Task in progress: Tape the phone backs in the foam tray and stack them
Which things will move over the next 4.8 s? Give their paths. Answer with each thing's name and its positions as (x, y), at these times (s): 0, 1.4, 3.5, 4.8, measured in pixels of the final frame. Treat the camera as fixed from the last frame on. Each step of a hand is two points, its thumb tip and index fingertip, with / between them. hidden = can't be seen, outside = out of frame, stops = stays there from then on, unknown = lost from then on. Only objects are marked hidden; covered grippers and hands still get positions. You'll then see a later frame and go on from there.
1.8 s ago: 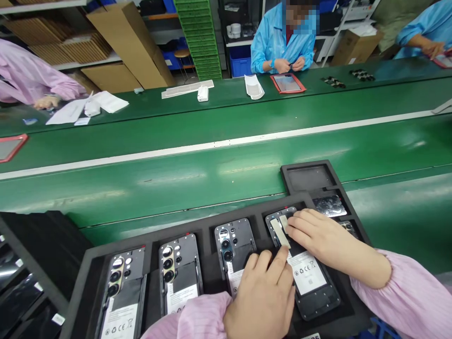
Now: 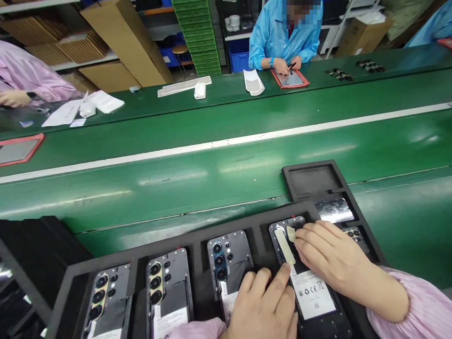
dark phone with taped back: (309, 282) (310, 266) (288, 298) hidden
dark phone with blue camera rings: (232, 275) (232, 275) (238, 319) hidden
dark phone with gold camera rings: (108, 305) (110, 327) (80, 321) hidden
short beige tape strip: (291, 234) (295, 234) (285, 242) hidden
left hand: (299, 297)/(288, 290) (90, 334)/(96, 327) outside unknown
right hand: (306, 243)/(293, 244) (324, 257)/(318, 247) (273, 299)/(274, 242) (187, 305)/(184, 315)

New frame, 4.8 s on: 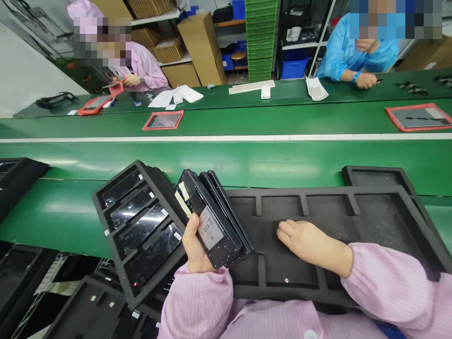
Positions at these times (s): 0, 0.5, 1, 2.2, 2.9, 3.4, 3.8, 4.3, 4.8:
dark phone with taped back: hidden (221, 223) (319, 229) (323, 335) (306, 252) (296, 249) (297, 248) (311, 237) (311, 266)
dark phone with blue camera rings: hidden (236, 215) (307, 199) (310, 299) (298, 248) (289, 247) (291, 246) (301, 231) (305, 264)
dark phone with gold camera rings: hidden (243, 215) (304, 193) (308, 287) (295, 250) (285, 248) (286, 247) (295, 233) (311, 280)
dark phone with gold camera rings: hidden (249, 215) (301, 189) (310, 277) (290, 253) (281, 249) (281, 247) (285, 239) (322, 304)
short beige tape strip: hidden (196, 191) (323, 224) hidden hidden hidden hidden hidden hidden
right hand: (289, 233)/(284, 240) (311, 165)/(309, 170) (314, 244)/(306, 201) (303, 289)/(313, 266) (296, 264)/(290, 229) (301, 241)/(285, 227) (304, 242)/(286, 224) (300, 268)/(285, 280) (322, 333)/(314, 267)

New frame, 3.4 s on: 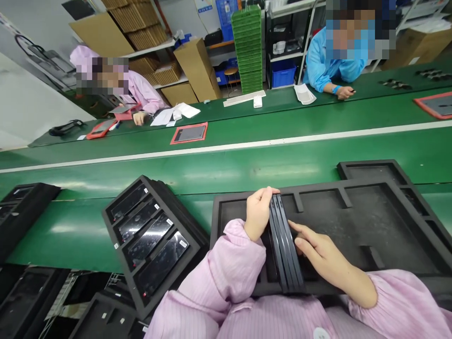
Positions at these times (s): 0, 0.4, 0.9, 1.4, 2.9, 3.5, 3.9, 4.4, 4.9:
dark phone with taped back: (292, 243) (294, 242) (304, 229) (300, 252) (302, 275) (301, 279) (300, 278) (303, 280) (303, 283)
dark phone with blue camera rings: (288, 243) (289, 242) (297, 229) (304, 263) (312, 303) (309, 305) (310, 312) (312, 314) (315, 321)
dark phone with gold camera rings: (284, 244) (284, 243) (290, 230) (307, 274) (317, 317) (313, 321) (315, 327) (317, 329) (320, 336)
dark phone with gold camera rings: (279, 245) (279, 243) (280, 234) (312, 285) (323, 332) (318, 337) outside outside outside
left hand: (271, 187)/(279, 194) (273, 190)/(280, 193) (277, 189)/(278, 186) (308, 295)/(289, 242) (300, 300)/(293, 268) (292, 302)/(290, 269) (290, 293)/(289, 268) (296, 296)/(295, 272) (297, 303)/(294, 275)
right hand: (296, 235)/(283, 224) (300, 237)/(282, 221) (297, 260)/(283, 272) (310, 308)/(302, 252) outside/(312, 285) outside/(314, 289) outside/(315, 293) outside/(314, 292) outside/(316, 300)

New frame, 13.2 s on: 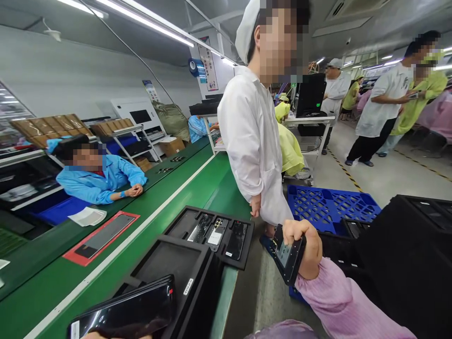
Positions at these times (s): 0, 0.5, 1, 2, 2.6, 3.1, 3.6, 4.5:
dark phone with taped back: (284, 252) (284, 248) (279, 245) (89, 330) (120, 311) (135, 313) (120, 319) (122, 317)
dark phone with blue camera rings: hidden hidden hidden (79, 331) (113, 321) (129, 322) (113, 329) (116, 329)
dark phone with gold camera rings: hidden hidden hidden (75, 328) (107, 332) (123, 333) outside outside
dark phone with gold camera rings: hidden hidden (117, 320) (71, 324) outside outside outside outside
right hand: (309, 227)/(296, 245) (310, 224)/(297, 242) (288, 214)/(280, 231) (106, 289)/(122, 289) (98, 282)/(106, 281) (94, 305)/(96, 305) (100, 309)/(89, 312) (101, 314)/(96, 311)

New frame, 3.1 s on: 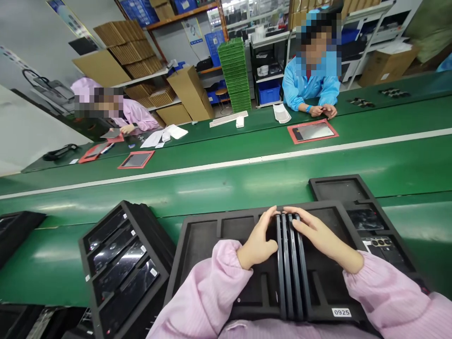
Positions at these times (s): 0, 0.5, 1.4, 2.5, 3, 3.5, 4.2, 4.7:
dark phone with gold camera rings: (281, 266) (275, 264) (276, 264) (273, 263) (274, 264) (275, 260) (304, 307) outside
left hand: (271, 245)/(277, 207) (277, 230)/(277, 212) (278, 237)/(276, 211) (279, 233)/(275, 214) (278, 246)/(277, 212) (277, 242)/(269, 223) (300, 319)/(300, 266) outside/(332, 312)
right hand: (288, 222)/(281, 212) (288, 228)/(277, 212) (288, 234)/(277, 212) (282, 233)/(278, 214) (289, 241)/(279, 211) (282, 239)/(286, 201) (318, 270)/(309, 225) (343, 301)/(320, 302)

